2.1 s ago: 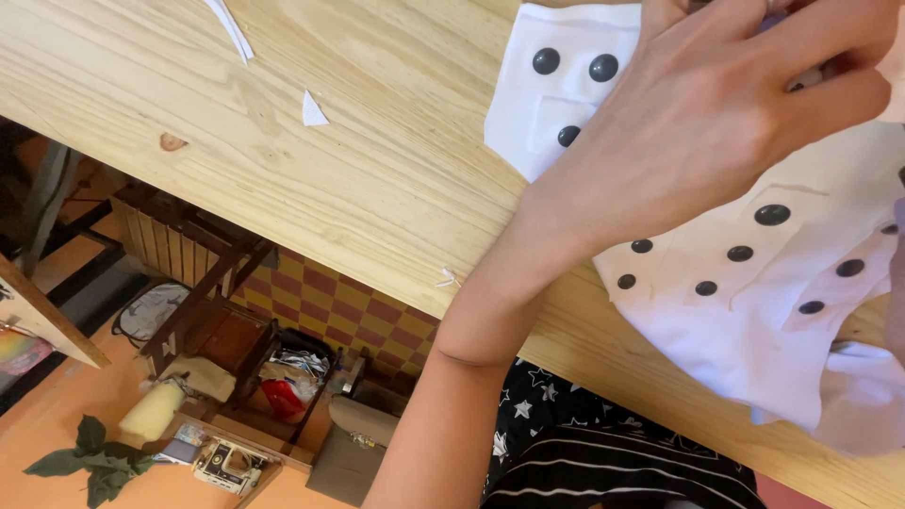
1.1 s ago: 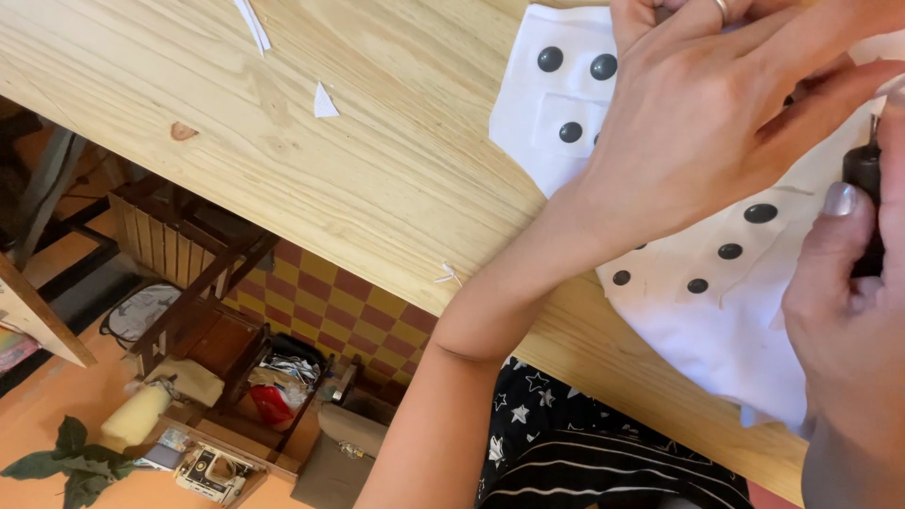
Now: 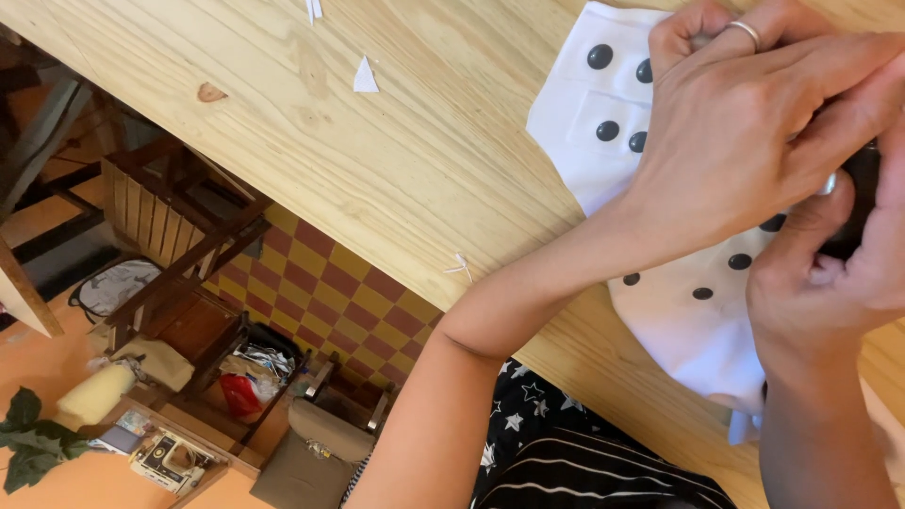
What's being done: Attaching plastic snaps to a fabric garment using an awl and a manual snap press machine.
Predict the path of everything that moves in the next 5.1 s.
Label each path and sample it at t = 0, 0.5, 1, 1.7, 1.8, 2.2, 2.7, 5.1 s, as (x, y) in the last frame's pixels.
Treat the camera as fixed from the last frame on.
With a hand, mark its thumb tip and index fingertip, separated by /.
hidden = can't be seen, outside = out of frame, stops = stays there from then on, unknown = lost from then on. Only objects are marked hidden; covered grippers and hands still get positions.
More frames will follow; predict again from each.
white and patterned fabric garment with black snaps: (714, 262) (706, 273) (664, 218) (660, 223) (661, 225) (668, 230) (699, 306) (798, 236)
awl with dark handle: (860, 195) (843, 196) (866, 217) (881, 205) (884, 202) (902, 208) (894, 206) hidden
left hand: (882, 68)/(895, 62) (897, 52)/(879, 45) (897, 55)/(872, 73) (847, 68)/(844, 105) (845, 71)/(843, 108) (856, 78)/(857, 104) (793, 99)/(805, 140) (830, 96)/(826, 44)
right hand: (846, 173)/(892, 112) (852, 161)/(890, 95) (827, 166)/(867, 162) (811, 202)/(837, 153) (809, 201)/(834, 154) (817, 210)/(838, 187) (862, 186)/(842, 275) outside

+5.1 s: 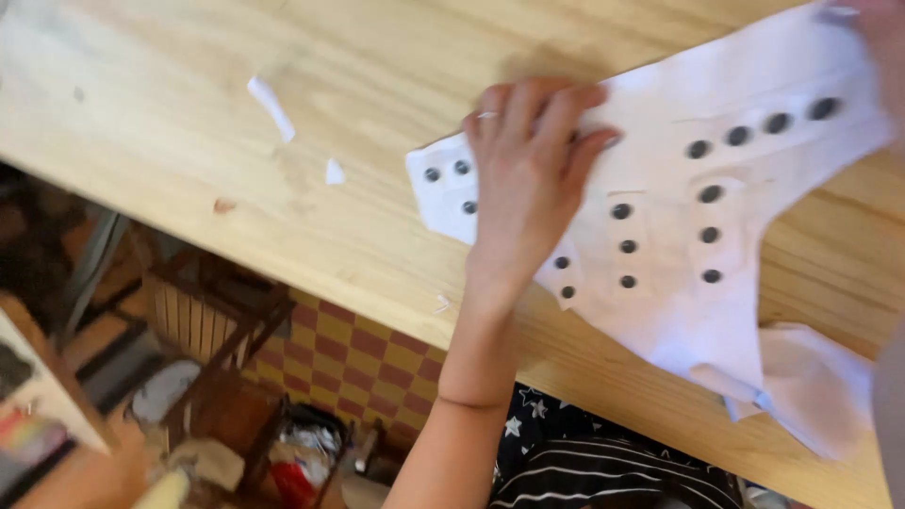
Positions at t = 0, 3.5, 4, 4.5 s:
white and patterned fabric garment with black snaps: (665, 226) (505, 227) (602, 214) (595, 200)
left hand: (612, 130)/(594, 99) (465, 144)/(559, 146) (560, 110)/(568, 125) (563, 113)/(586, 125)

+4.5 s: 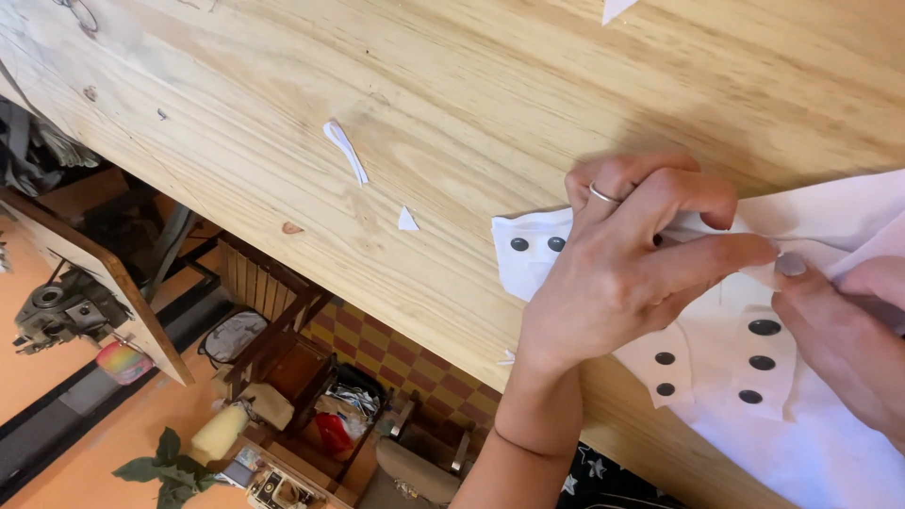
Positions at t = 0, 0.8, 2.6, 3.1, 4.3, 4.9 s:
white and patterned fabric garment with black snaps: (742, 318) (738, 313) (730, 323) (722, 342) (718, 365) (714, 363)
black plastic snap cap with prong: hidden hidden (795, 237) hidden hidden (767, 273)
left hand: (730, 222)/(766, 251) (729, 209)/(759, 240) (727, 277)/(713, 256) (697, 237)/(725, 224) (686, 259)/(731, 254) (661, 280)/(707, 299)
right hand: (776, 272)/(844, 339) (786, 266)/(771, 254) (814, 277)/(801, 250) (791, 292)/(772, 284) (783, 242)/(769, 227) (794, 301)/(809, 265)

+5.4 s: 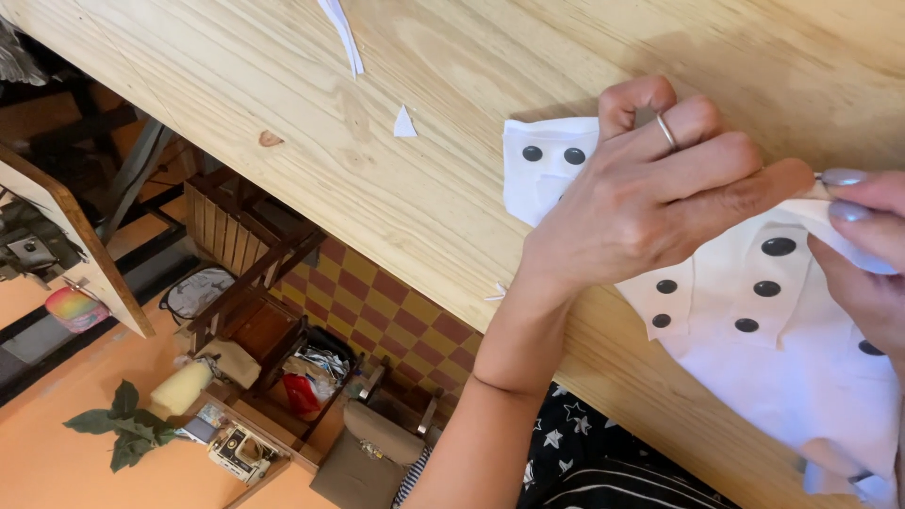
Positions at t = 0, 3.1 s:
white and patterned fabric garment with black snaps: (749, 276) (846, 313)
black plastic snap cap with prong: (819, 177) (860, 212)
left hand: (796, 158)/(775, 179) outside/(787, 345)
right hand: (814, 231)/(842, 208) (855, 166)/(852, 147)

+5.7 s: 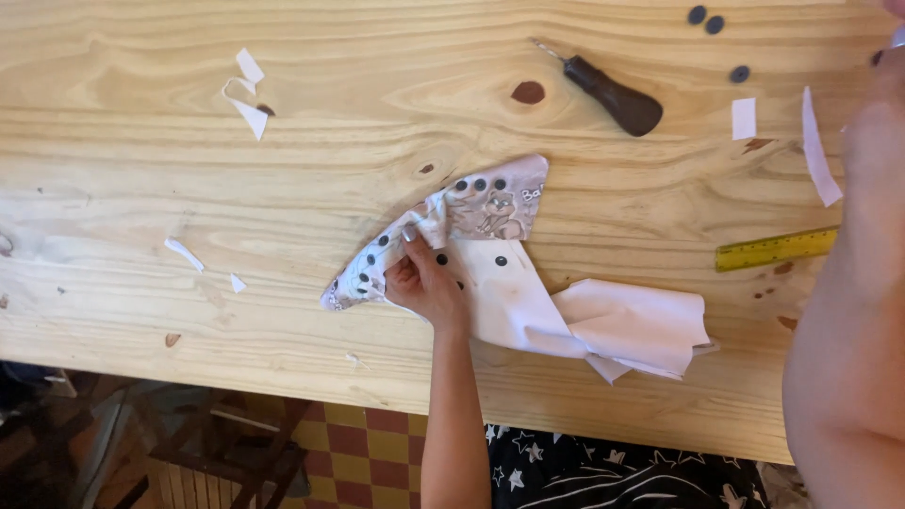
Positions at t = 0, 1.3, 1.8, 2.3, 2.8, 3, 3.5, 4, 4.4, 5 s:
white and patterned fabric garment with black snaps: (495, 269) (497, 262) (496, 267) (526, 316) outside outside outside outside outside outside
black plastic snap socket: hidden hidden hidden (851, 161) outside outside outside outside outside hidden
left hand: (403, 232)/(428, 249) (401, 233)/(418, 275) (401, 234)/(417, 279) (484, 320)/(483, 324) outside outside outside outside outside outside
right hand: (904, 45)/outside outside (871, 25)/(854, 41) (864, 169)/(881, 139) outside outside outside outside outside outside

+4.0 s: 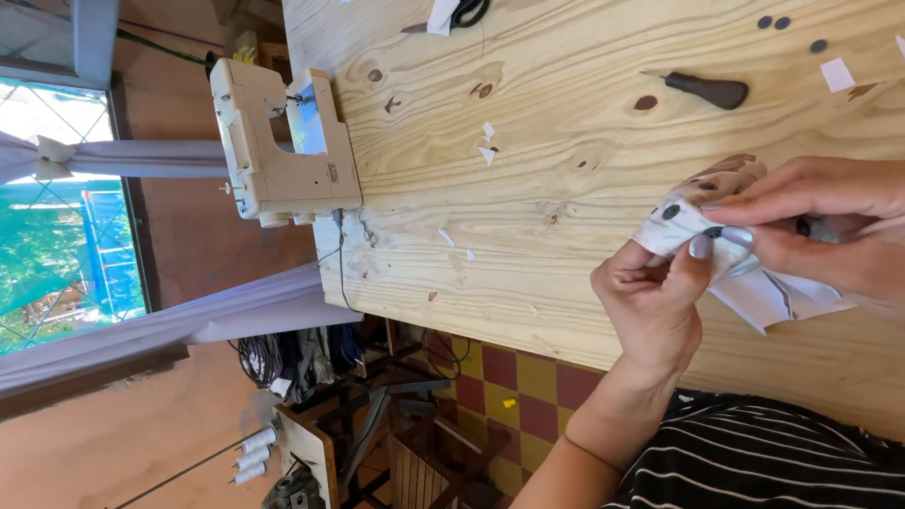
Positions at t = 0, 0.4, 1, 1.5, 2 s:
white and patterned fabric garment with black snaps: (707, 233) (716, 231) (745, 404) outside outside
left hand: (702, 235)/(697, 221) (706, 230)/(699, 215) (707, 431)/(768, 391) outside unknown
right hand: (749, 231)/(712, 211) (748, 223)/(723, 191) (758, 424)/(790, 412) outside unknown

